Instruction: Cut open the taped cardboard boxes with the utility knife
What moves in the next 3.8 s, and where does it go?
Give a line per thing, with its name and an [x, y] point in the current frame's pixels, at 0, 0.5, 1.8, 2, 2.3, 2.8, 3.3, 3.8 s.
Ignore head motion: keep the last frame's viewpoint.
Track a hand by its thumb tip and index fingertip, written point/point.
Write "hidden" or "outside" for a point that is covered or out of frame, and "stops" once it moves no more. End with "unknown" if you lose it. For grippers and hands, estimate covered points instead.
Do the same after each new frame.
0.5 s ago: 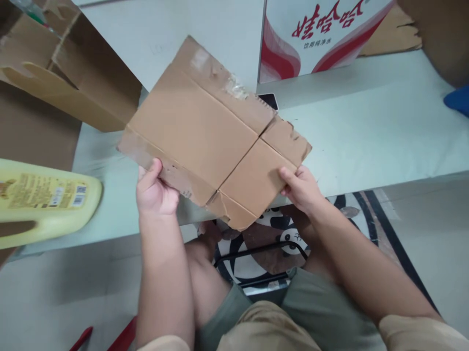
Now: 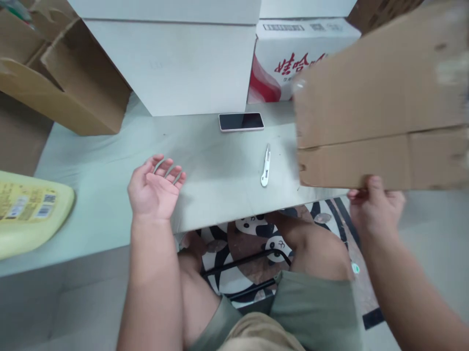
flattened brown cardboard box: [385, 112] [374, 61] [231, 94] stops
open brown cardboard box with notched flaps: [66, 76] [66, 76] [66, 76] [66, 76] [66, 76] [66, 76] [66, 76] [187, 191]
left hand: [152, 163]/[158, 159] [157, 161]/[166, 160] [113, 171]/[126, 171] [115, 171]/[128, 170] [109, 172]/[124, 171] [107, 174]/[123, 173] [91, 178]/[107, 180] [39, 199]/[58, 186]
right hand: [363, 173]/[368, 185] [385, 107]/[389, 104] [246, 135]/[239, 119] unknown

